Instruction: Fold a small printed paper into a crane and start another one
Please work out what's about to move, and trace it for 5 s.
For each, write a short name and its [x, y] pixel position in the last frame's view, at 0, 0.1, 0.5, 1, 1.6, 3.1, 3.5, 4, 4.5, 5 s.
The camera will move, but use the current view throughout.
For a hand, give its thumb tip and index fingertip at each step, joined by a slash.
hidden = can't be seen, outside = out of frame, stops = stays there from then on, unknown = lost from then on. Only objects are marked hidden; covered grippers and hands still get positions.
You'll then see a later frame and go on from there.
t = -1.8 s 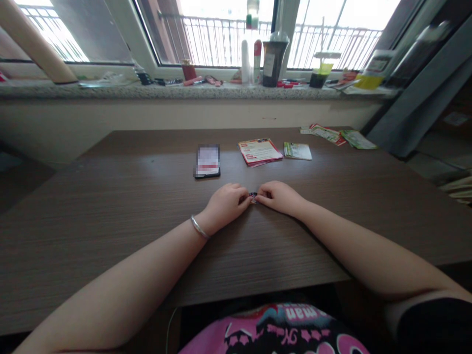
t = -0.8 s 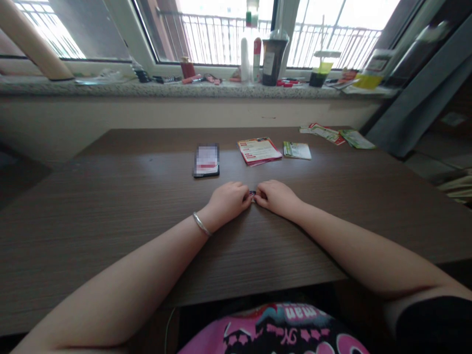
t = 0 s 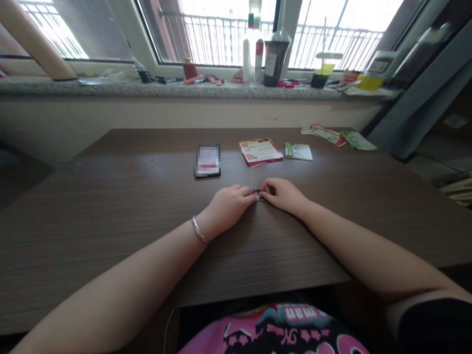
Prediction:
small folded printed paper: [257, 195] [257, 195] [258, 194] [256, 195] [255, 195] [254, 195] [255, 199] [253, 202] stops
left hand: [249, 203]/[255, 200] [249, 203]/[255, 200] [249, 205]/[257, 199] [247, 207]/[252, 203] [239, 207]/[251, 203] [241, 201]/[251, 201] [245, 205]/[249, 207] [254, 208]/[251, 204] [253, 207]/[252, 205] [252, 204]/[251, 204]
right hand: [262, 194]/[263, 195] [264, 194]/[263, 195] [264, 203]/[259, 201] [264, 202]/[262, 203] [265, 203]/[264, 203] [264, 201]/[264, 200] [261, 203]/[260, 202] [260, 205]/[259, 203] [259, 206]/[260, 206] [258, 201]/[258, 202]

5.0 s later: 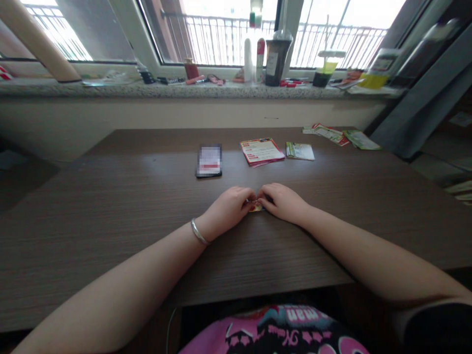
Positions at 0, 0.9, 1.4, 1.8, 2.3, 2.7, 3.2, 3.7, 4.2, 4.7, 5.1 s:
right hand: [260, 201]/[260, 202] [260, 205]/[261, 202] [261, 206]/[262, 202] [260, 204]/[261, 202] [264, 203]/[264, 202] [267, 202]/[267, 202] [268, 201]/[267, 201] [267, 194]/[266, 194] [262, 203]/[259, 203] stops

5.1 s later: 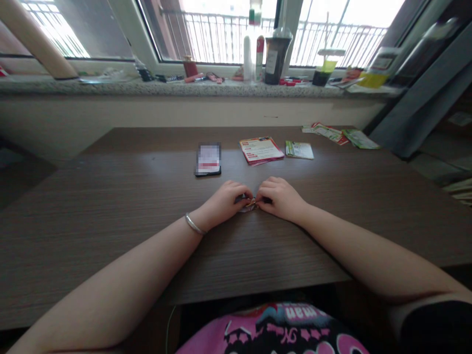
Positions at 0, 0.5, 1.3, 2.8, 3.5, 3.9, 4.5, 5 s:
left hand: [250, 201]/[251, 201] [250, 203]/[252, 202] [252, 204]/[252, 203] [255, 213]/[261, 201] [255, 215]/[261, 201] [255, 214]/[261, 202] [251, 205]/[254, 201] [250, 204]/[252, 201]
right hand: [258, 202]/[259, 203] [258, 205]/[260, 207] [261, 197]/[262, 196] [263, 194]/[262, 194] [266, 192]/[264, 193] [266, 194]/[262, 192] [261, 202]/[260, 200] [260, 204]/[258, 202]

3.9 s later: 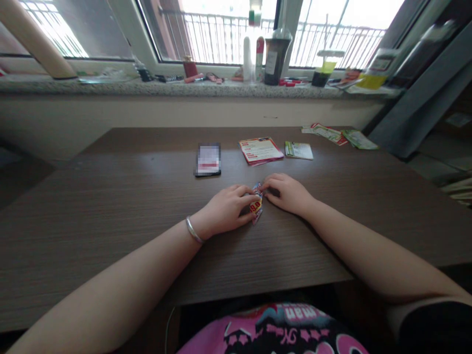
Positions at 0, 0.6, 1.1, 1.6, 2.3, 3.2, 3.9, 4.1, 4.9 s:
left hand: [256, 215]/[262, 202] [251, 205]/[254, 202] [250, 204]/[252, 202] [253, 210]/[254, 202] [253, 211]/[253, 203] [253, 206]/[249, 205] [251, 204]/[248, 204] [251, 203]/[249, 203] [253, 199]/[249, 200]
right hand: [266, 194]/[262, 192] [261, 202]/[260, 200] [261, 205]/[259, 203] [265, 202]/[263, 203] [262, 207]/[261, 206] [261, 206]/[261, 204] [260, 201]/[261, 202] [260, 201]/[263, 202] [257, 200]/[263, 204]

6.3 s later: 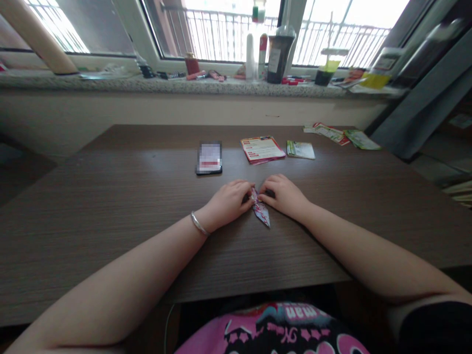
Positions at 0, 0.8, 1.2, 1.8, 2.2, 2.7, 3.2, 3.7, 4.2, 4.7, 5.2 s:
small folded printed paper: [260, 206] [260, 206] [261, 206] [259, 202] [261, 203] [261, 205] [256, 202] [255, 203] [254, 202] [255, 195] [256, 197]
left hand: [254, 201]/[255, 193] [255, 205]/[251, 197] [255, 208]/[250, 198] [254, 204]/[254, 201] [253, 206]/[257, 206] [248, 202]/[253, 204] [249, 203]/[257, 198] [247, 205]/[254, 198] stops
right hand: [259, 197]/[262, 196] [258, 199]/[261, 200] [258, 199]/[259, 201] [261, 205]/[262, 203] [261, 207]/[262, 206] [264, 199]/[259, 201] [261, 201]/[257, 198] [261, 203]/[257, 202] [260, 204]/[258, 203] [264, 199]/[260, 202] [260, 202]/[259, 199]

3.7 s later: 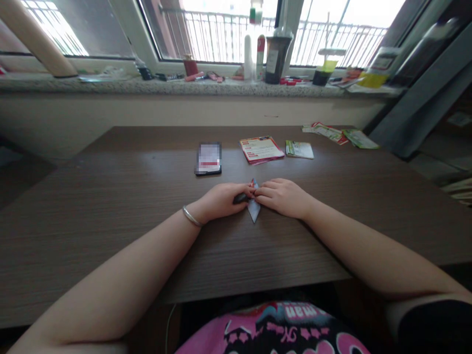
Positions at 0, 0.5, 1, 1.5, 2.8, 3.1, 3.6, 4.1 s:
small folded printed paper: [254, 203] [253, 202] [254, 195] [255, 196] [253, 190] stops
left hand: [246, 204]/[253, 198] [246, 199]/[252, 201] [248, 204]/[252, 199] [249, 202]/[252, 199] [252, 193]/[247, 195] [252, 191]/[248, 194] [253, 197]/[250, 196] [251, 196]/[250, 198]
right hand: [260, 203]/[256, 201] [259, 203]/[257, 202] [262, 198]/[259, 201] [259, 201]/[258, 199] [257, 192]/[259, 191] [258, 190]/[261, 191] [259, 189]/[262, 190] [257, 195]/[262, 198]

